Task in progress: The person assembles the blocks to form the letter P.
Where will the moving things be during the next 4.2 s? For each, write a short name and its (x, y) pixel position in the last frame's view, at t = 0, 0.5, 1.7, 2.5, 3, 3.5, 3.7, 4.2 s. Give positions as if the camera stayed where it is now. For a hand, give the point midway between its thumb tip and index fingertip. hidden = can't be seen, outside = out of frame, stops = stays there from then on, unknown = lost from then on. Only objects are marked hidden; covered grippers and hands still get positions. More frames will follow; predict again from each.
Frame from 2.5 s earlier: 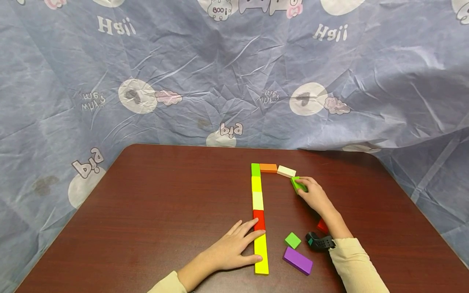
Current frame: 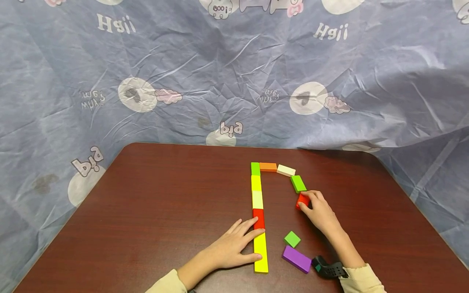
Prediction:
small green square block: (292, 239) (292, 239) (283, 218) (268, 208) stops
purple rectangular block: (297, 259) (297, 259) (297, 259) (297, 259) (288, 249) (286, 214) stops
right hand: (306, 199) (304, 198) (287, 220) (273, 210) (289, 246) (289, 215) (287, 213) unknown

